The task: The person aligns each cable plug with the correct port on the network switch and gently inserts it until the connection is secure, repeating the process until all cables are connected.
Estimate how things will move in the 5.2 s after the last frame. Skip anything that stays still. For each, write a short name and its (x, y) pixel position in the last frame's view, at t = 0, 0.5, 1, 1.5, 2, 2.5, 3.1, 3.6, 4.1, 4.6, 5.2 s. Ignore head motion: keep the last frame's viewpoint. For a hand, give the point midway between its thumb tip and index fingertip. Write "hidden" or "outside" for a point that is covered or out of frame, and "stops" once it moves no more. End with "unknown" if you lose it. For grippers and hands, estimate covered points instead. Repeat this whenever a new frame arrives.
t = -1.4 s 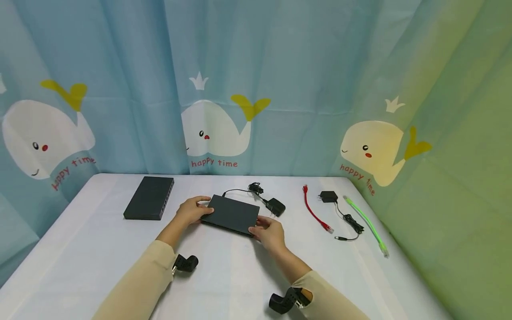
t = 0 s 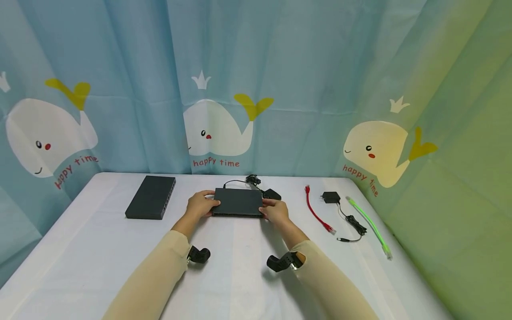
red ethernet cable: (314, 214) (314, 214) (314, 214) (311, 210) (311, 210) (312, 210) (312, 212) (309, 219) (307, 230) (301, 241) (290, 250)
right hand: (270, 205) (270, 201) (289, 191) (320, 186) (318, 191) (318, 193) (316, 195) (311, 199) (310, 207) (300, 215) (289, 221)

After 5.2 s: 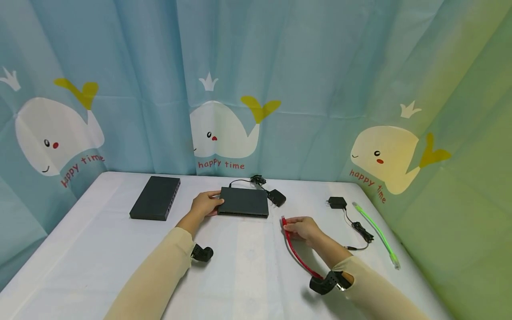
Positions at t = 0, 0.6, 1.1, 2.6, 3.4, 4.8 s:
red ethernet cable: (295, 255) (282, 258) (272, 259) (262, 255) stops
right hand: (294, 226) (281, 228) (273, 228) (264, 226) stops

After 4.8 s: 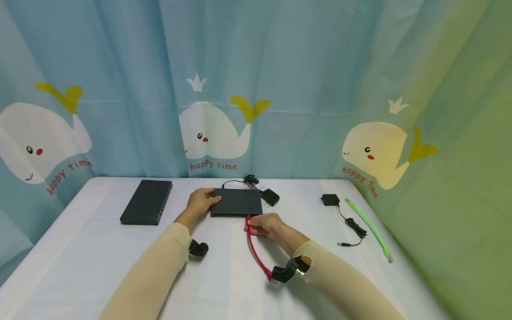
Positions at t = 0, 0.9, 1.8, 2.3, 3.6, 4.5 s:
black network switch: (237, 202) (237, 202) (237, 202) (236, 203) (230, 201) (214, 201)
red ethernet cable: (254, 253) (252, 252) (242, 262) stops
black power adapter with cord: (270, 196) (270, 196) (270, 196) (270, 196) (265, 196) (251, 192)
right hand: (257, 223) (257, 223) (273, 212) (271, 209) (263, 208) (247, 209)

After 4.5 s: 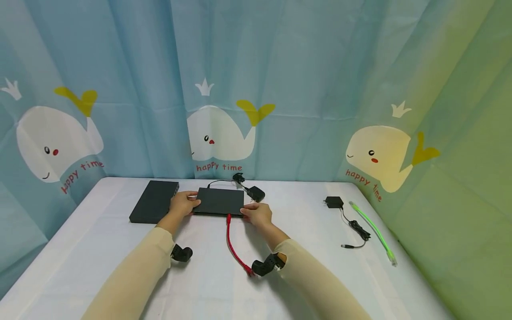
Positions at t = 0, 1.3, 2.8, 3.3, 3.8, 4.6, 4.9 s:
black network switch: (219, 202) (211, 201) (211, 201) (211, 201) (208, 201) (201, 201) (201, 201)
black network switch: (154, 202) (155, 202) (149, 234) (151, 260) stops
black power adapter with cord: (256, 193) (247, 191) (247, 191) (247, 191) (245, 190) (239, 189) (239, 189)
left hand: (208, 197) (156, 192) (147, 228) (148, 251) stops
right hand: (251, 209) (243, 207) (243, 208) (243, 207) (241, 208) (233, 208) (233, 207)

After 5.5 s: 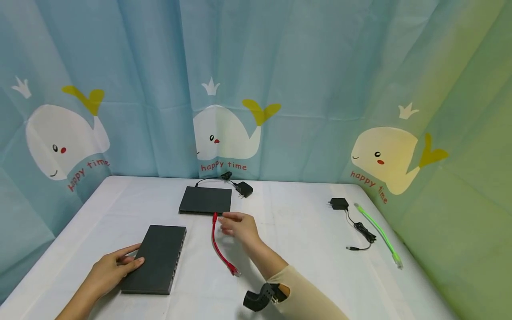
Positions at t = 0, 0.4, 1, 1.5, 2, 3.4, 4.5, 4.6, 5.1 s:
black network switch: (155, 259) (155, 258) (155, 259) (156, 259) (157, 260) (199, 246) (241, 236) (245, 233) (256, 228)
left hand: (152, 250) (151, 251) (151, 251) (151, 251) (153, 250) (192, 241) (235, 231) (238, 229) (252, 222)
right hand: (230, 217) (196, 257) (180, 268) (181, 269) (183, 267) (226, 250) (268, 243) (271, 241) (282, 235)

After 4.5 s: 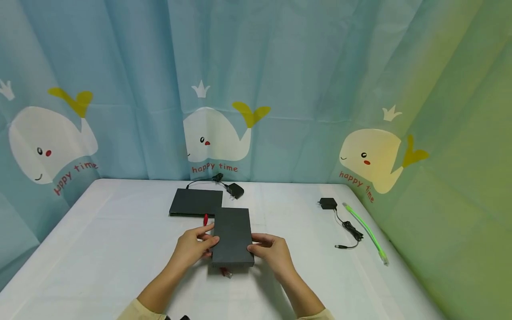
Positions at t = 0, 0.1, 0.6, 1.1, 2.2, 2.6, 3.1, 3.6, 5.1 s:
black network switch: (232, 236) (236, 234) (247, 228) (253, 229) (256, 227) (256, 226) (259, 227) stops
left hand: (226, 232) (229, 230) (242, 223) (249, 223) (253, 230) (253, 229) (256, 222) stops
right hand: (258, 243) (261, 241) (272, 234) (277, 234) (281, 207) (277, 207) (286, 212) (274, 200) (284, 209)

